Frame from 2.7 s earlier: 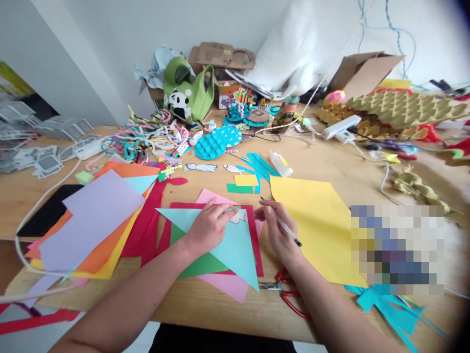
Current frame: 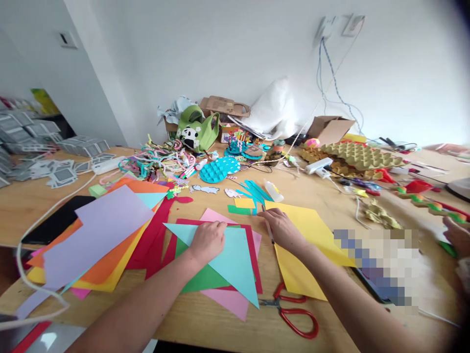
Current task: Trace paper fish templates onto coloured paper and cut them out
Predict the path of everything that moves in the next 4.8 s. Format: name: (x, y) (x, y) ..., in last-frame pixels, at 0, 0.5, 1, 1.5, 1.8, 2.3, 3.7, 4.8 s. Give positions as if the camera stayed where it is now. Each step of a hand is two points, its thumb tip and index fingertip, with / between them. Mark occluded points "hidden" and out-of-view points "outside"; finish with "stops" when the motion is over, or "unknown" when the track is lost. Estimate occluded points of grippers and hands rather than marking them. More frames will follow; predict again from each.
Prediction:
light blue paper triangle: (231, 254) (231, 254) (231, 254) (229, 257) (229, 251) (228, 214) (220, 211) (210, 201)
pen with black cap: (268, 224) (262, 229) (260, 225) (258, 221) (256, 218) stops
red-handled scissors: (286, 306) (286, 306) (286, 306) (286, 306) (286, 306) hidden (290, 302) (250, 239)
left hand: (218, 233)/(225, 229) (219, 233)/(225, 230) (216, 227)/(225, 219) (216, 226)/(225, 214) (218, 217)/(215, 198) (219, 210)/(224, 209) (221, 215)/(217, 205) (210, 205)/(206, 199)
right hand: (262, 222)/(256, 216) (262, 224)/(252, 220) (240, 239)/(241, 230) (240, 241)/(242, 229) (244, 225)/(242, 225) (259, 212)/(257, 209) (282, 304)/(292, 309) (239, 237)/(255, 247)

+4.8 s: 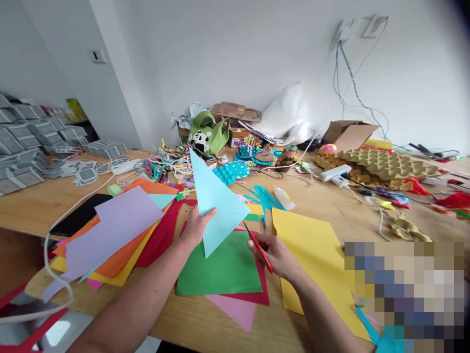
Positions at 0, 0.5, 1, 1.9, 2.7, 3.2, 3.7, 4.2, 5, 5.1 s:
light blue paper triangle: (217, 205) (218, 207) (223, 211) (224, 212) (225, 213) stops
left hand: (217, 209)/(214, 203) (218, 210)/(214, 203) (222, 214)/(218, 205) (222, 214)/(219, 205) (225, 216)/(222, 207) (228, 219)/(225, 212) (227, 218)/(224, 211) (229, 220)/(227, 215) stops
right hand: (246, 244)/(262, 255) (245, 246)/(261, 259) (245, 246)/(253, 259) (245, 249)/(260, 259) (244, 248)/(260, 258) (244, 248)/(259, 258) (242, 247)/(262, 256) (243, 253)/(256, 259) stops

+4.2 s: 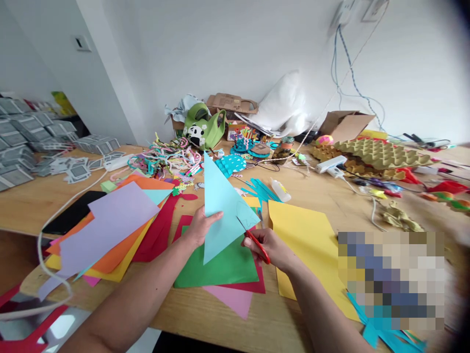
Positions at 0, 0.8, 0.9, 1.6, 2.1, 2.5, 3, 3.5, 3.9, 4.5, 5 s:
light blue paper triangle: (224, 210) (224, 209) (223, 209) (224, 211) (226, 212) (225, 212) (226, 213) (228, 215) (219, 207) (229, 230) (233, 234)
red-handled scissors: (254, 240) (255, 239) (254, 239) (253, 240) (253, 238) (252, 237) (253, 237) (253, 236) (254, 247) (289, 257) (282, 256)
left hand: (225, 213)/(223, 208) (225, 213)/(223, 208) (225, 213)/(223, 208) (227, 215)/(225, 209) (229, 216)/(227, 211) (229, 217)/(228, 210) (230, 219)/(228, 213) (231, 220)/(230, 213) (222, 212)/(220, 205) (225, 236)/(230, 223) (227, 240)/(234, 226)
right hand: (239, 245)/(253, 250) (239, 245)/(254, 250) (238, 244)/(255, 250) (235, 243)/(252, 249) (239, 250)/(256, 254) (238, 245)/(255, 252) (241, 240)/(249, 244) (241, 237)/(250, 244) (251, 251)/(254, 255) (277, 268)/(301, 261) (269, 269)/(292, 260)

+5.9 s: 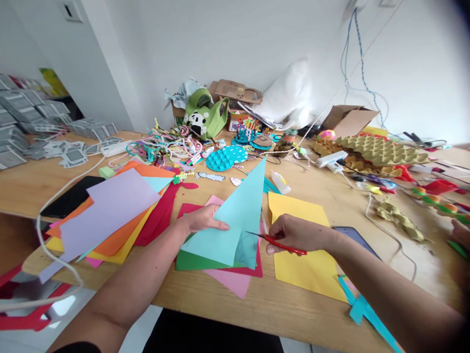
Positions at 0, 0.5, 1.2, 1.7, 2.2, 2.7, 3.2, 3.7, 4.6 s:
light blue paper triangle: (235, 224) (235, 225) (230, 212) (220, 201) (221, 202) (221, 202) (220, 198) (219, 238) (225, 249)
red-handled scissors: (278, 243) (274, 243) (282, 254) (275, 298) stops
left hand: (231, 230)/(237, 220) (233, 232)/(238, 222) (229, 220)/(232, 210) (219, 202)/(221, 197) (219, 203)/(220, 199) (219, 204)/(221, 199) (219, 196)/(218, 191) (216, 239)/(215, 232) (236, 234)/(233, 233)
right hand: (265, 253)/(286, 247) (262, 254)/(286, 246) (270, 263)/(289, 261) (281, 306)/(278, 293) (255, 260)/(252, 233) (253, 257)/(250, 223) (254, 253)/(250, 226) (256, 251)/(251, 227) (257, 242)/(255, 220)

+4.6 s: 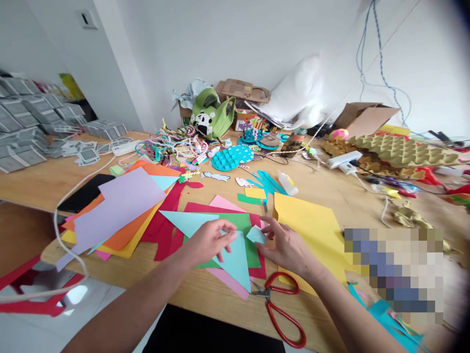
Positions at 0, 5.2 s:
small light blue paper rectangle: (256, 235) (256, 193)

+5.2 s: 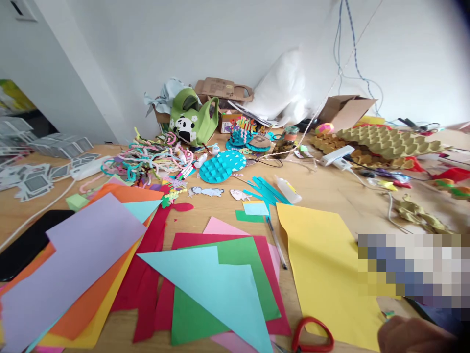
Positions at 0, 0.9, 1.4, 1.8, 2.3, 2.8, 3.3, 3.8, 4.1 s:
light blue paper triangle: (218, 282) (218, 282) (223, 289) (221, 283) (225, 281) (230, 286) (245, 241) (245, 228) (241, 236)
red-handled scissors: (305, 341) (296, 341) (296, 329) (301, 327) (301, 331) (350, 318) (286, 225) (287, 232) (279, 235)

